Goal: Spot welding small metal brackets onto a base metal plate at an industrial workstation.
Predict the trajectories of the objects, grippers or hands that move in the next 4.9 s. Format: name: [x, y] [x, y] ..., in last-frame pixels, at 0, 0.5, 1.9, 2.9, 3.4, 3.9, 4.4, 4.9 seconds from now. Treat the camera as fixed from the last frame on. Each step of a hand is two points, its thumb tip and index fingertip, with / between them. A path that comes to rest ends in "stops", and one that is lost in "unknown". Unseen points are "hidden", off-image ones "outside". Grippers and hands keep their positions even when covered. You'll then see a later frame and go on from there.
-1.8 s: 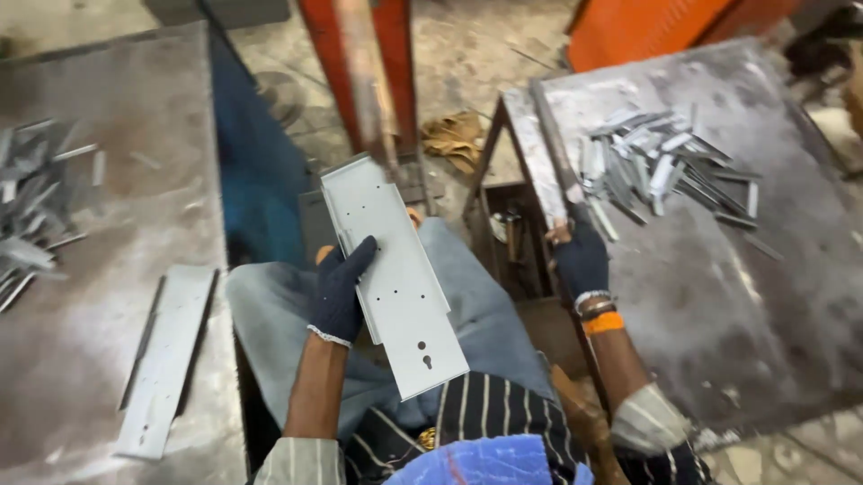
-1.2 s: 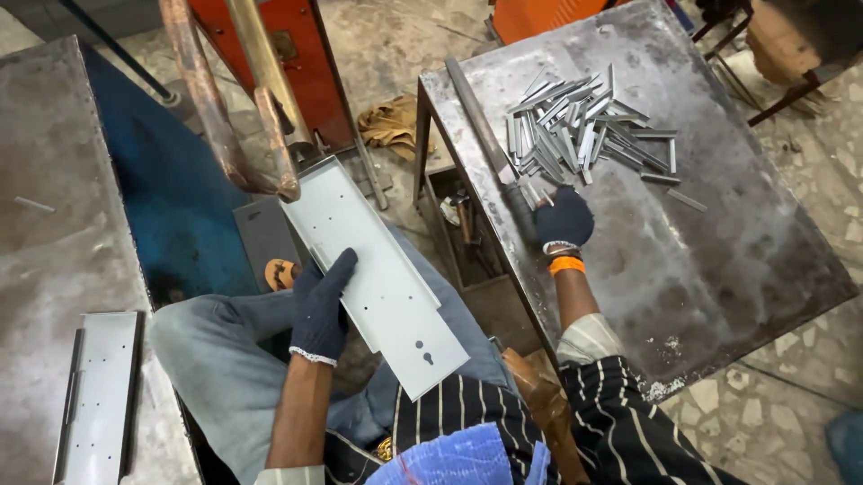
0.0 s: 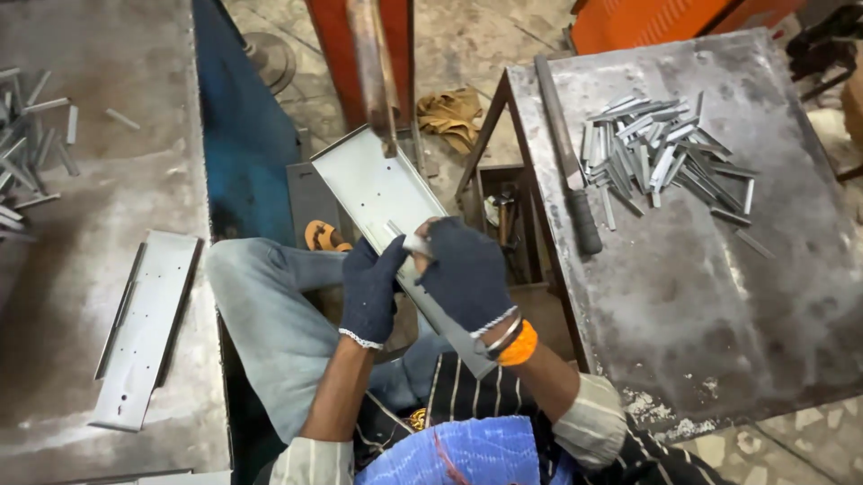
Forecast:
grey metal base plate: [401, 247] [386, 247] [378, 231] [350, 165] [363, 196] [307, 220] outside outside
small flat metal strip: [415, 245] [393, 249] hidden hidden hidden hidden [203, 412] [198, 415]
small metal bracket: [395, 232] [384, 239] [404, 168] [384, 123] hidden hidden hidden hidden
left hand: [400, 243]/[406, 233] [385, 254]/[391, 244] [364, 212]/[357, 182] [337, 136]/[337, 118] [350, 177]/[347, 149] [287, 223]/[278, 196] outside [148, 426]/[78, 463]
right hand: [412, 254]/[419, 240] [399, 265]/[393, 241] [407, 190]/[422, 201] [405, 189]/[413, 180] [412, 229]/[426, 228] [336, 201]/[372, 218] [217, 409]/[221, 396] [211, 416]/[218, 403]

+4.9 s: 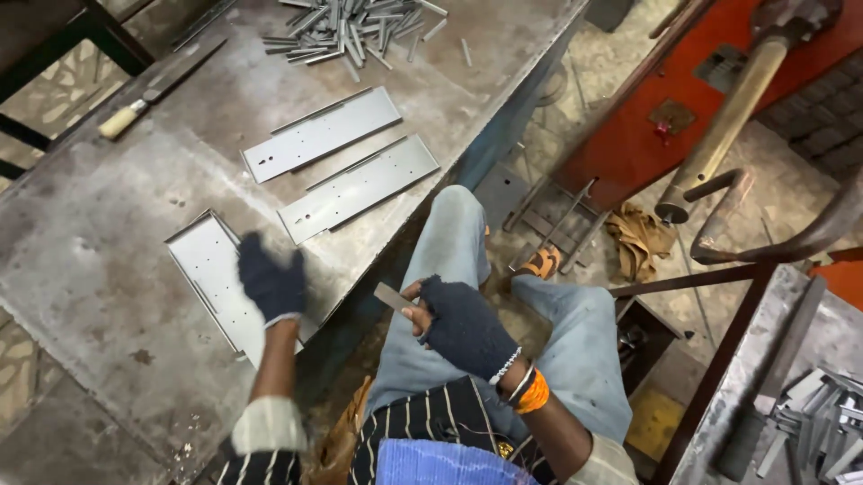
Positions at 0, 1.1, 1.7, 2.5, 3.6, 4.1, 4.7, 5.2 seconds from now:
grey metal base plate: [359, 189] [392, 202] [635, 378] [697, 419] [660, 390] [637, 374] [635, 343] [642, 338]
small flat metal strip: [392, 298] [519, 266] hidden hidden [716, 380] [728, 379] hidden hidden
small metal bracket: hidden hidden hidden [854, 484] [694, 378] [697, 361] [700, 337] [711, 338]
left hand: [302, 252]/[252, 234] [406, 213]/[363, 175] [648, 342]/[645, 329] [711, 390]/[708, 370] [659, 378]/[660, 368] [638, 358]/[629, 345] [626, 343]/[612, 312] [628, 331]/[620, 298]
right hand: [403, 309]/[407, 302] [528, 281]/[522, 273] [730, 414]/[759, 430] [805, 471]/outside [720, 396]/[721, 393] [711, 393]/[737, 380] [678, 375]/[712, 334] [689, 375]/[732, 331]

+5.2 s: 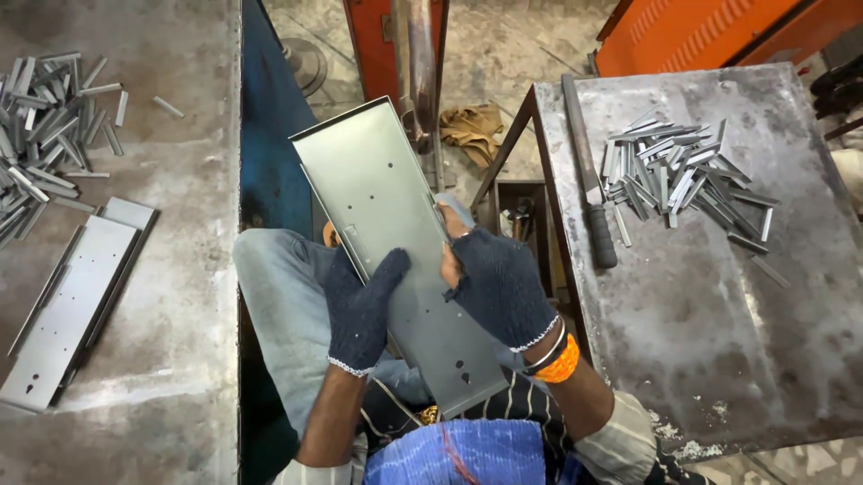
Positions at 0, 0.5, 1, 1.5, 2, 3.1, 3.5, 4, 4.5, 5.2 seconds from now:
grey metal base plate: [401, 259] [406, 198] [387, 180] [363, 144] [355, 105] [270, 253] [179, 368] outside stops
grey metal base plate: [104, 294] [104, 294] [104, 294] [104, 294] [104, 294] [104, 294] [104, 294] [104, 294] [95, 277] [180, 276]
grey metal base plate: [67, 313] [67, 313] [67, 313] [67, 313] [67, 313] [67, 313] [67, 313] [67, 313] [56, 310] [158, 275]
small flat metal strip: hidden hidden hidden hidden hidden hidden [292, 322] [279, 325] [297, 318] [293, 294]
small metal bracket: [438, 218] [443, 171] [444, 178] [440, 156] hidden hidden hidden hidden hidden hidden
left hand: [399, 257]/[384, 235] [400, 206]/[391, 182] [404, 210]/[398, 187] [393, 164]/[390, 147] [389, 131]/[388, 114] [339, 249]/[331, 220] [183, 361]/[172, 358] [116, 441]/[67, 462] [171, 281]/[124, 285] [194, 270]/[147, 255]
right hand: [452, 255]/[442, 203] [443, 222]/[456, 214] [441, 220]/[454, 216] [441, 189]/[452, 175] [450, 194]/[463, 194] [372, 229]/[411, 242] [310, 336]/[329, 328] [291, 333]/[299, 326] [307, 322]/[315, 316] [302, 301]/[307, 301]

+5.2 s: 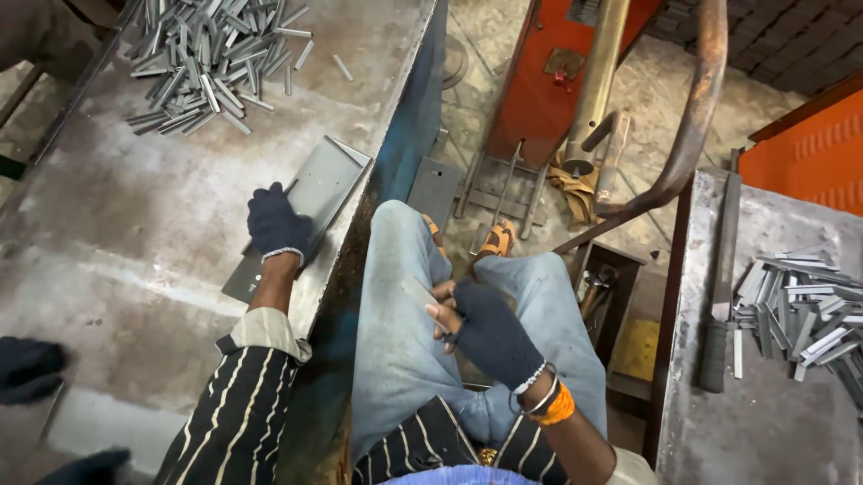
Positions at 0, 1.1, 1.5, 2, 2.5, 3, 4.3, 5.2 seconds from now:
grey metal base plate: [294, 218] [633, 372] [667, 361] [653, 356] [647, 346] [593, 328] [579, 324] [607, 290]
small flat metal strip: [421, 295] [676, 325] [754, 344] [724, 342] [684, 340] [624, 338] hidden hidden
small metal bracket: hidden hidden hidden hidden [761, 338] [604, 310] [622, 298] [648, 246]
left hand: [313, 219]/[281, 191] [592, 314]/[596, 299] [622, 296]/[624, 292] [615, 298]/[613, 293] [604, 304]/[602, 295] [567, 312]/[567, 301] [562, 324]/[543, 296] [592, 264]/[585, 236]
right hand: [430, 307]/[429, 306] [663, 326]/[672, 335] [753, 349]/[768, 357] [760, 359]/[775, 361] [728, 330]/[740, 340] [615, 341]/[625, 333] [615, 335]/[630, 298] [641, 277]/[651, 287]

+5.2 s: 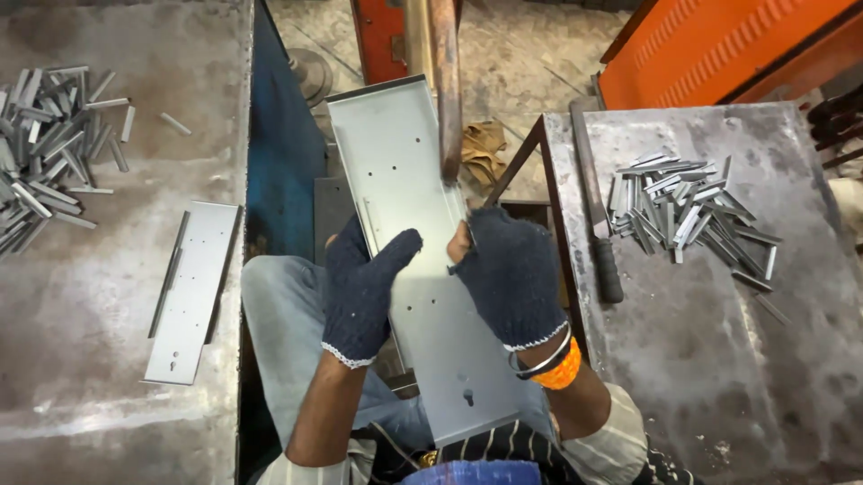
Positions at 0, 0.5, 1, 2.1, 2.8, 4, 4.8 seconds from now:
grey metal base plate: [193, 292] [193, 292] [193, 292] [193, 292] [193, 292] [271, 285] [494, 294]
grey metal base plate: [421, 259] [413, 218] [409, 192] [191, 369] outside hidden hidden
small flat metal strip: hidden hidden hidden [222, 321] [175, 346] [297, 240] [440, 234]
small metal bracket: [453, 205] [450, 171] hidden hidden hidden hidden hidden
left hand: [414, 239]/[406, 215] [402, 190]/[401, 166] [400, 165]/[399, 146] [178, 363]/[161, 352] [107, 449]/[50, 466] [249, 269]/[253, 257] [491, 264]/[492, 253]
right hand: [458, 234]/[469, 240] [454, 198]/[475, 208] [451, 228]/[467, 224] [238, 330]/[258, 321] [184, 354]/[197, 350] [301, 247]/[308, 249] [650, 232]/[670, 234]

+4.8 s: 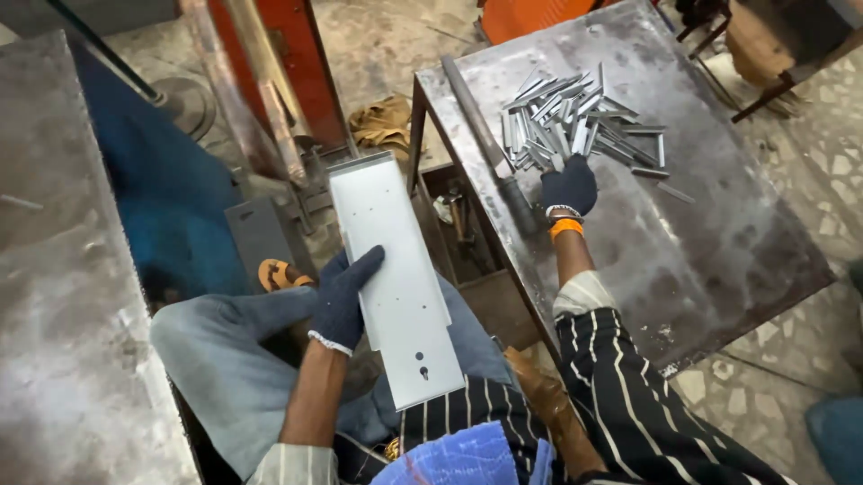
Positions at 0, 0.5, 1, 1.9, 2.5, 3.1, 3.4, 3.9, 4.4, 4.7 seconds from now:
grey metal base plate: [395, 280] [354, 271] [305, 292] [293, 311] [254, 293] [255, 284] [258, 275] [213, 215] [226, 237] [234, 262]
small flat metal strip: [318, 238] [403, 209] [313, 259] [318, 275] hidden hidden hidden hidden hidden hidden
small metal bracket: [557, 162] [425, 211] [301, 283] [297, 271] [270, 219] [269, 200] [268, 186] hidden hidden hidden
left hand: [378, 253]/[382, 240] [335, 263]/[339, 255] [314, 294]/[313, 280] [297, 321]/[297, 299] [265, 286]/[242, 256] [245, 264]/[237, 235] [251, 256]/[240, 233] [202, 181]/[199, 155] [217, 206]/[217, 179] [221, 231]/[227, 204]
right hand: [548, 168]/[566, 165] [415, 226]/[437, 221] [316, 270]/[323, 262] [305, 272]/[326, 249] [282, 239]/[290, 226] [275, 221]/[298, 225] [277, 207]/[308, 221] [284, 220]/[295, 209] [298, 256]/[309, 250] [293, 269]/[313, 265]

